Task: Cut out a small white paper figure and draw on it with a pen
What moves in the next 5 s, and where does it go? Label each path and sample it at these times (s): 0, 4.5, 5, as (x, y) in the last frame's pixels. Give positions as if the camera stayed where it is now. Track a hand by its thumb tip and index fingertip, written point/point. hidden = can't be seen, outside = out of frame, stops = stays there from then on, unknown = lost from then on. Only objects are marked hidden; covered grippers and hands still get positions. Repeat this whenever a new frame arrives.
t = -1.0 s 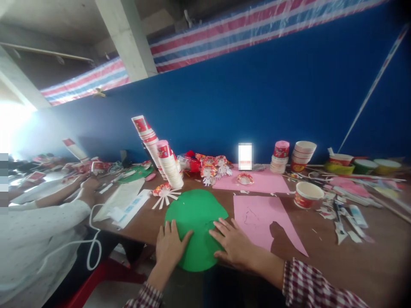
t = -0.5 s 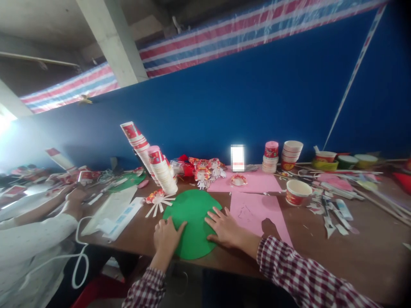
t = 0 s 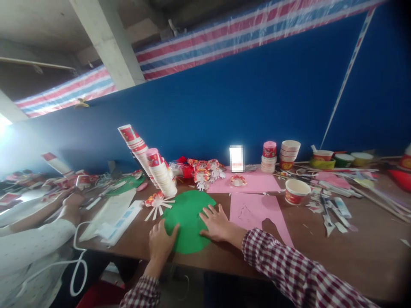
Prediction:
round green paper sheet: (189, 222) (186, 211) (186, 211)

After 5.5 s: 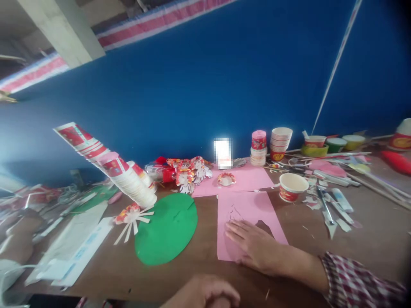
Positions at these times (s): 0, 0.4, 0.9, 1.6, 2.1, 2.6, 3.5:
red and white paper cup: (292, 187) (292, 187) (292, 187) (295, 180) (282, 176) (290, 178) (308, 154)
left hand: (227, 286)/(232, 280) (236, 227)/(242, 219) (236, 233)/(241, 220) (235, 230)/(240, 221) (234, 230)/(240, 220) (233, 230)/(240, 225) (234, 228)/(239, 224)
right hand: (237, 261)/(223, 232) (236, 253)/(230, 242) (244, 213)/(244, 219) (289, 186)/(303, 169) (295, 183)/(290, 171) (296, 185)/(288, 185) (315, 160)/(315, 161)

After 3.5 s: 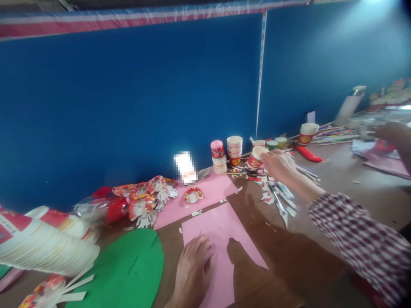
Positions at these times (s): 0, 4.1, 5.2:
red and white paper cup: (258, 157) (249, 163) (249, 163)
small white paper figure with pen lines: (205, 173) (208, 174) (208, 206)
left hand: (209, 254)/(213, 247) (211, 252)/(215, 251) (207, 211)/(210, 219)
right hand: (263, 162)/(263, 163) (213, 174)/(213, 174) (214, 194)/(211, 194)

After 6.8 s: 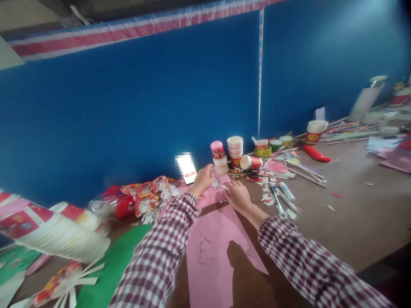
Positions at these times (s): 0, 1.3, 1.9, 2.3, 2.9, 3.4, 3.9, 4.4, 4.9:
red and white paper cup: (250, 163) (247, 162) (215, 181) (195, 219) (197, 225) (197, 225) (197, 225) (199, 226) (195, 224)
left hand: (216, 175)/(216, 168) (210, 246)/(216, 240) (203, 231)/(197, 217) (198, 223)/(191, 213) (202, 227)/(195, 216) (201, 226)/(194, 216) (201, 226)/(193, 217) (203, 228)/(194, 216) (196, 226)/(186, 214)
right hand: (226, 190)/(224, 186) (248, 168)/(244, 166) (218, 186)/(219, 187) (200, 217)/(205, 218) (202, 221)/(212, 222) (204, 215)/(211, 222) (205, 212)/(210, 220) (207, 211)/(211, 220) (212, 203)/(209, 208)

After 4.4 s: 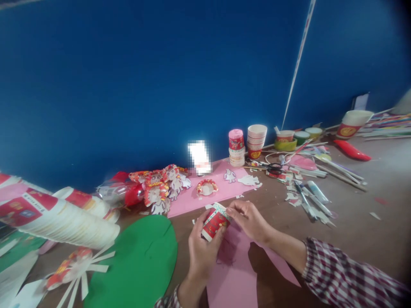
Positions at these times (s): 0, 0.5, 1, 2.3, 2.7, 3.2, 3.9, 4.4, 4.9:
red and white paper cup: (215, 222) (211, 220) (223, 208) (229, 219) (231, 217) (232, 216) stops
left hand: (222, 226)/(210, 211) (214, 224)/(201, 209) unknown
right hand: (227, 209)/(231, 219) (234, 200)/(229, 205) (222, 223)/(222, 199) (232, 209)/(224, 201) (233, 206)/(228, 204) (235, 198)/(229, 205) (232, 210)/(226, 206) (232, 208)/(227, 209) (232, 204)/(231, 208)

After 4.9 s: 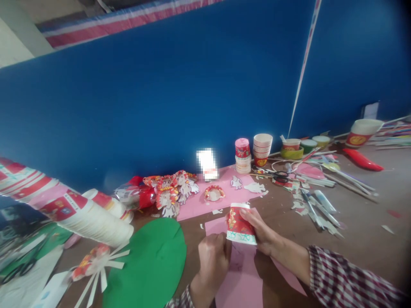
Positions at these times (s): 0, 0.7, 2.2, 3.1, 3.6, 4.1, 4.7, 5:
red and white paper cup: (241, 223) (227, 219) (227, 228) (231, 219) (230, 219) (230, 222) (229, 225) (230, 227)
left hand: (224, 238)/(225, 248) (204, 223)/(213, 237) (207, 223)/(211, 236) (210, 226)/(217, 236) (219, 230)/(218, 241) (216, 231)/(222, 233) (226, 234)/(225, 244) (226, 235)/(223, 247)
right hand: (239, 210)/(237, 213) (230, 235)/(232, 206) (231, 236)/(230, 216) (234, 218)/(237, 208) (234, 217)/(237, 210) unknown

